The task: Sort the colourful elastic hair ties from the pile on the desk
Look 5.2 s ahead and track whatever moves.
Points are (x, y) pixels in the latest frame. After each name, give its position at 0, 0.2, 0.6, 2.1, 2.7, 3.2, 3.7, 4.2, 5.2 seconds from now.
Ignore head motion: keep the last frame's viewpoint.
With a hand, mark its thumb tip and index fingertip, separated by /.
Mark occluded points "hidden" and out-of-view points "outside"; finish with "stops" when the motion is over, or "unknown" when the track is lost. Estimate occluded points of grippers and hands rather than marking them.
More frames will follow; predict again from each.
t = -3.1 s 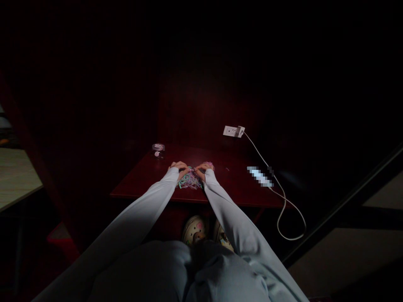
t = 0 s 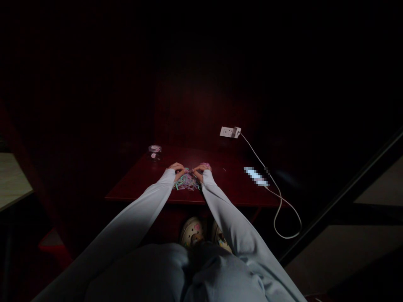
small purple hair tie: (190, 171) (193, 170) (225, 170) hidden hidden hidden hidden hidden hidden
left hand: (186, 169)/(185, 172) (186, 169)/(185, 172) (186, 170)/(186, 172) (187, 171)/(188, 172) (197, 163)/(195, 168) (193, 164)/(194, 168) (183, 159)/(185, 162) (185, 161)/(187, 165) (189, 165)/(193, 166)
right hand: (191, 170)/(192, 172) (194, 166)/(194, 169) (231, 166)/(230, 169) (229, 167)/(227, 169) (214, 161)/(212, 165) (196, 162)/(194, 168) (231, 166)/(230, 168) (227, 170)/(226, 168) (197, 168)/(198, 170)

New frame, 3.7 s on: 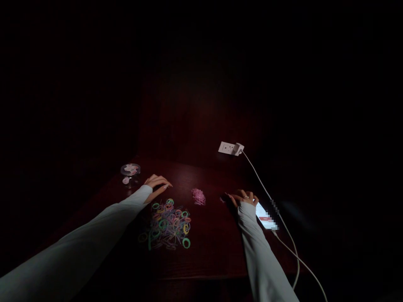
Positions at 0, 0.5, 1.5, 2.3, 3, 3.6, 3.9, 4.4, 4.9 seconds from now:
small purple hair tie: hidden hidden hidden (173, 204) (178, 198) (180, 198) (212, 189) (219, 199) (219, 199)
left hand: (167, 184)/(170, 187) (170, 188)/(173, 191) (175, 194)/(179, 195) (175, 198)/(171, 201) (177, 197)/(174, 203) stops
right hand: (228, 194)/(227, 196) (223, 199)/(222, 195) (184, 200)/(186, 201) (172, 204)/(173, 205) (178, 199)/(178, 199) (180, 198)/(181, 199) (214, 188)/(214, 191) (223, 197)/(225, 200) (221, 191)/(221, 194)

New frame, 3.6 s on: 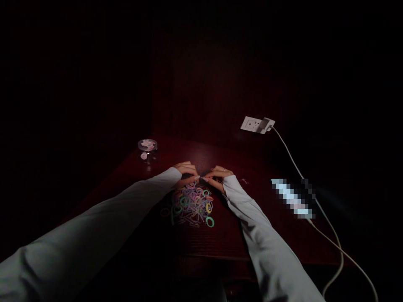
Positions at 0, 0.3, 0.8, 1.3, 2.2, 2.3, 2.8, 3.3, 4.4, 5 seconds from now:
small purple hair tie: (202, 177) (237, 169) (244, 180) (245, 181) (246, 182) (246, 182) hidden hidden hidden hidden
small pink hair tie: hidden hidden hidden hidden (202, 193) (203, 194) (210, 180) (222, 171) hidden hidden
left hand: (200, 177)/(196, 184) (199, 176)/(195, 184) (199, 177)/(195, 185) (198, 176)/(194, 184) (200, 179)/(197, 186) (200, 179)/(197, 186) (201, 184)/(202, 186) (202, 189)/(204, 193) (202, 187)/(205, 188) (202, 186)/(205, 188)
right hand: (202, 176)/(202, 178) (239, 169)/(238, 171) (249, 178)/(249, 182) (247, 172)/(246, 176) (204, 193)/(203, 191) (204, 194)/(204, 193) (212, 174)/(213, 178) (223, 164)/(223, 168) (215, 183)/(217, 160) (228, 168)/(227, 170)

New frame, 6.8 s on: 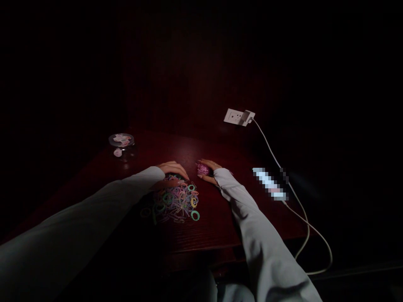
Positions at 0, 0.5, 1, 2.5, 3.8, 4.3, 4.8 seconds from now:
bunch of pink hair ties: (202, 169) (202, 169) (201, 169) (194, 167) stops
left hand: (184, 182)/(188, 181) (184, 182)/(188, 183) (183, 180)/(187, 181) (177, 189)/(177, 177) (178, 184)/(177, 178) (174, 188)/(180, 178) (178, 186)/(180, 178)
right hand: (198, 176)/(197, 161) (196, 172)/(194, 162) (196, 171)/(195, 162) (177, 185)/(176, 180) (180, 181)/(182, 184) (180, 194)/(181, 180) (179, 188)/(181, 186)

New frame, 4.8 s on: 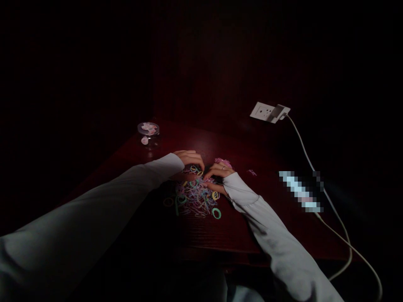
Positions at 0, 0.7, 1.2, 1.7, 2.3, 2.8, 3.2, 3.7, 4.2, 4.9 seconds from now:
small purple hair tie: hidden hidden hidden hidden hidden hidden (207, 178) (207, 176) (208, 173) (250, 169)
left hand: (201, 181)/(202, 173) (203, 173)/(201, 173) (203, 177)/(201, 174) (204, 183)/(207, 174) (201, 171)/(198, 174) (200, 172)/(199, 175) (203, 175)/(204, 176) (205, 174)/(201, 177) (204, 167)/(198, 172) (203, 168)/(196, 173)
right hand: (201, 183)/(203, 181) (204, 175)/(204, 175) (204, 174)/(202, 175) (203, 176)/(209, 182) (207, 179)/(209, 177) (204, 185)/(207, 183) (205, 180)/(207, 180) (205, 178)/(206, 179) (209, 173)/(210, 175) (252, 165)/(255, 170)

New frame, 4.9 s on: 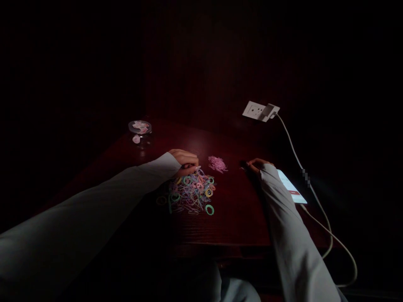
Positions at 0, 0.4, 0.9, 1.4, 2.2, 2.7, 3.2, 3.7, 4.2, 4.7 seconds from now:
small purple hair tie: hidden hidden (200, 167) (202, 169) (244, 167) (244, 168) stops
small purple hair tie: hidden hidden hidden hidden hidden hidden hidden (195, 171) (200, 164) (202, 162)
right hand: (245, 162)/(248, 167) (243, 165)/(247, 168) (203, 171)/(203, 168) (204, 168)/(206, 169) (245, 165)/(247, 170) (227, 156)/(228, 160) (199, 163)/(199, 165) (194, 171)/(195, 171) (200, 162)/(202, 166) (203, 159)/(200, 163)

